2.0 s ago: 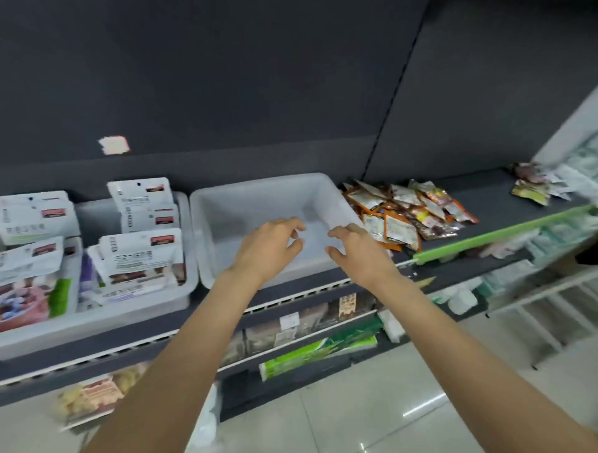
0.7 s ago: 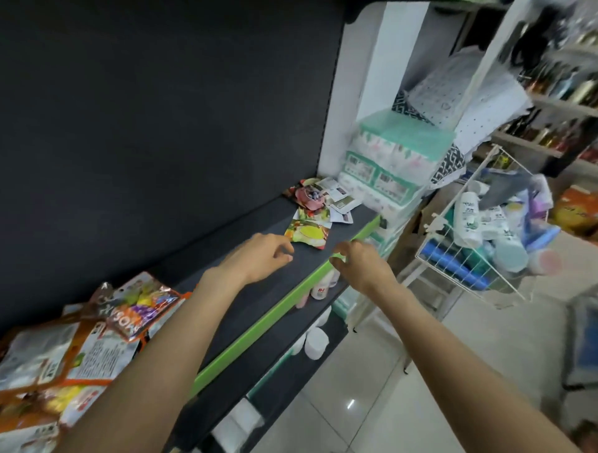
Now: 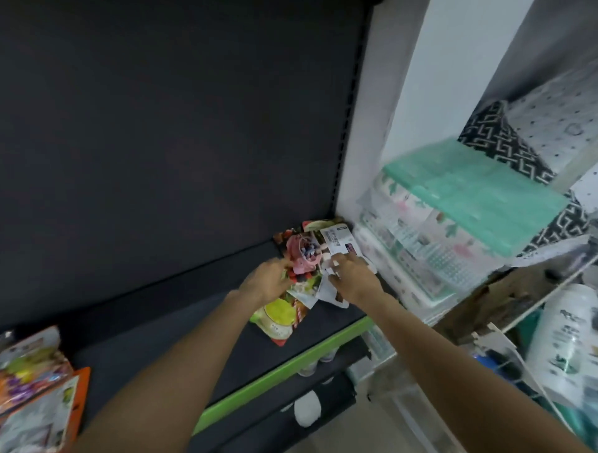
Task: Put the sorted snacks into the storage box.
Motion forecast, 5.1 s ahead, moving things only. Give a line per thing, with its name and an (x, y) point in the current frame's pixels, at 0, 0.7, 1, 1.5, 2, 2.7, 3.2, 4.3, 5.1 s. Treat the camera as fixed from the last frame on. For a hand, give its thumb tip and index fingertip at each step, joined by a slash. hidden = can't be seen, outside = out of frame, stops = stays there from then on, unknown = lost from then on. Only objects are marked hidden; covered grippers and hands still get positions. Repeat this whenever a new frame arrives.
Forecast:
white and pink candy pouch: (306, 253) (292, 263) (278, 272) (267, 288) (252, 294) (248, 301) (227, 301) (100, 278) hidden
white chocolate candy pouch with brown label: (340, 246) (340, 246) (328, 262) (331, 270) (323, 291) (299, 296) (267, 278) (107, 342) hidden
white candy pouch with green label: (320, 225) (320, 225) (320, 225) (320, 225) (320, 225) (320, 225) (332, 245) (215, 279) hidden
left hand: (291, 281)/(293, 262) (293, 283)/(287, 258) (287, 282)/(277, 252) (277, 271)/(267, 247) (251, 260)/(251, 258) (271, 257)/(275, 259) (228, 245)/(236, 247) (64, 300)/(73, 293) unknown
right hand: (330, 273)/(331, 256) (330, 269)/(332, 246) (329, 266)/(325, 250) (326, 284)/(318, 236) (308, 283)/(309, 247) (294, 248)/(289, 248) (317, 275)/(326, 245) (206, 248)/(208, 245) unknown

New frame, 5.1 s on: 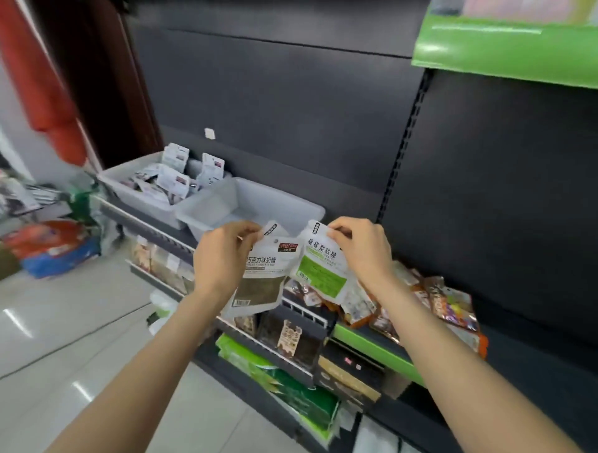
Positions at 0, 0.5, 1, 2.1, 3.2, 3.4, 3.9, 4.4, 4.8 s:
white and pink candy pouch: (274, 230) (126, 169) hidden (132, 175) (127, 169) (127, 169) hidden hidden hidden
white chocolate candy pouch with brown label: (263, 277) (126, 203) (87, 139) (123, 169) hidden hidden hidden hidden hidden
white candy pouch with green label: (322, 263) (177, 189) (135, 139) (106, 129) (113, 160) (113, 160) hidden hidden hidden
left hand: (256, 229)/(260, 231) (122, 174)/(126, 177) (89, 120)/(96, 123) (136, 152)/(145, 152) (148, 155)/(158, 152) (168, 160)/(179, 159) (292, 257)/(303, 258) (532, 361)/(542, 362) outside
right hand: (327, 230)/(326, 229) (188, 168)/(187, 167) (156, 125)/(153, 128) (143, 130)/(141, 130) (164, 162)/(178, 156) (183, 177)/(198, 172) (309, 296)/(326, 294) (595, 441)/outside outside

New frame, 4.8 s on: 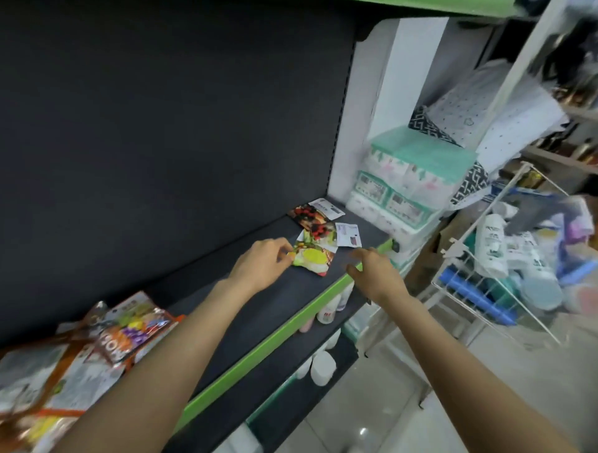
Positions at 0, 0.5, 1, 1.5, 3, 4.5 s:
candy pouch with yellow pomelo picture: (313, 257) (320, 259) (282, 251) (272, 246) (296, 240) outside
candy pouch with mixed berry picture: (315, 214) (315, 214) (315, 214) (310, 224) (311, 253) (136, 335)
white candy pouch with green fruit picture: (336, 234) (336, 234) (320, 242) (320, 256) (330, 265) hidden
left hand: (290, 254)/(291, 250) (324, 245)/(310, 230) (295, 258)/(272, 240) (317, 252)/(282, 236) (290, 253)/(299, 234) outside
right hand: (348, 264)/(346, 259) (342, 228)/(339, 208) (320, 242)/(319, 220) (318, 242)/(315, 227) (322, 256)/(320, 237) (108, 306)/(101, 313)

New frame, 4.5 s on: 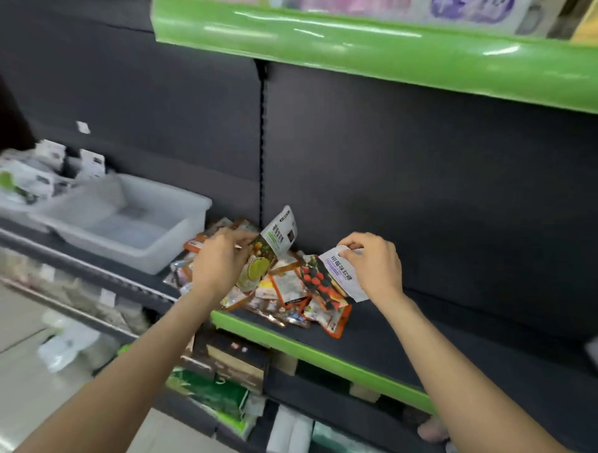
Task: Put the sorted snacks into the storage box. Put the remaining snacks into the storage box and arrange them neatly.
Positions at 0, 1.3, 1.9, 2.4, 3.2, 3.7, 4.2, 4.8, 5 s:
candy pouch with yellow pomelo picture: (266, 250) outside (37, 126) (46, 157) hidden hidden hidden hidden hidden
candy pouch with mixed berry picture: (335, 278) (30, 147) (38, 134) (50, 144) (70, 154) (61, 158) stops
white candy pouch with green fruit picture: hidden (25, 131) (34, 125) (38, 144) (57, 160) (54, 158) stops
left hand: (247, 243)/(255, 232) outside (14, 132)/(20, 127) (37, 149)/(47, 145) (38, 157)/(50, 154) (19, 160)/(29, 146) (49, 150)/(63, 149) (199, 228)/(211, 224) (234, 247)/(247, 241)
right hand: (343, 249)/(339, 249) (27, 114)/(21, 115) (36, 100)/(34, 102) (45, 113)/(43, 115) (69, 128)/(72, 130) (50, 144)/(59, 131) (76, 166)/(87, 159) (225, 252)/(237, 244) (264, 271)/(282, 261)

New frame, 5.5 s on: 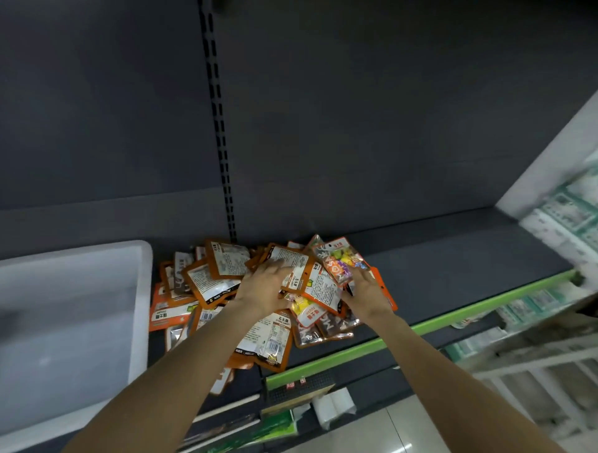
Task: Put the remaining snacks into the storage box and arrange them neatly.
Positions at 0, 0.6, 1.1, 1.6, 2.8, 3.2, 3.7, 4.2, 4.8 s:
brown-edged stone candy packet: (288, 267) (288, 258) (286, 262) (289, 264) outside outside outside outside outside
orange packet of colorful block candy: (343, 260) (341, 259) (336, 260) (343, 261) (36, 277) (40, 291) (53, 287) (67, 276) (67, 276)
left hand: (292, 299)/(293, 260) (274, 256)/(272, 253) (264, 263)/(273, 262) (274, 250)/(271, 244) outside outside outside (10, 293)/(24, 274) (283, 274)/(285, 258)
right hand: (338, 287)/(348, 263) (343, 268)/(342, 250) (335, 272)/(327, 237) (334, 238)/(331, 238) (21, 243)/(31, 243) (21, 264)/(28, 267) (41, 275)/(46, 263) (95, 288)/(95, 266) (344, 293)/(342, 271)

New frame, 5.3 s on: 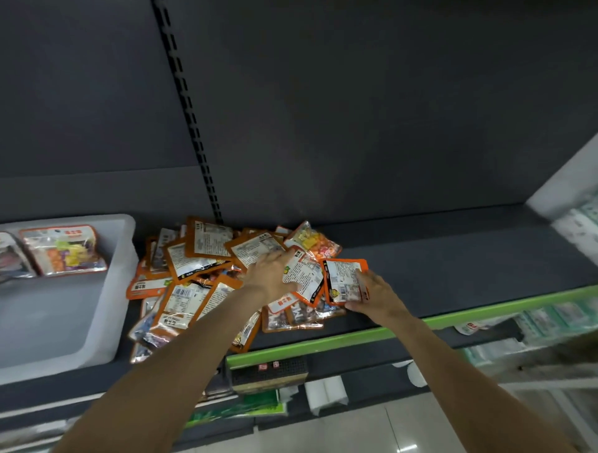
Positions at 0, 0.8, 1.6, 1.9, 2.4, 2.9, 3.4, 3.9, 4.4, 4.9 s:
orange packet of colorful block candy: (302, 275) (285, 253) (112, 257) (12, 273) (68, 261) (57, 261) (49, 264) stops
orange packet of colorful block candy: (345, 281) (352, 262) (203, 238) (96, 239) (75, 248) (50, 273) (80, 280) (85, 276) stops
orange packet of colorful block candy: (282, 302) (282, 302) (282, 302) (282, 302) (282, 302) (282, 302) (282, 302) (282, 302) (282, 302) (295, 273)
left hand: (301, 284)/(293, 245) (277, 235)/(277, 232) (82, 228)/(89, 223) outside/(2, 238) (50, 262)/(75, 225) (38, 300)/(36, 247) (30, 281)/(37, 245) (107, 267)/(123, 249) (273, 292)/(275, 265) (279, 290)/(284, 284)
right hand: (346, 304)/(357, 269) (357, 249)/(360, 246) (204, 219)/(189, 214) (84, 211)/(69, 209) (52, 226)/(48, 222) (14, 251)/(14, 252) (56, 259)/(54, 238) (179, 274)/(186, 255) (329, 291)/(340, 266) (318, 299)/(321, 273)

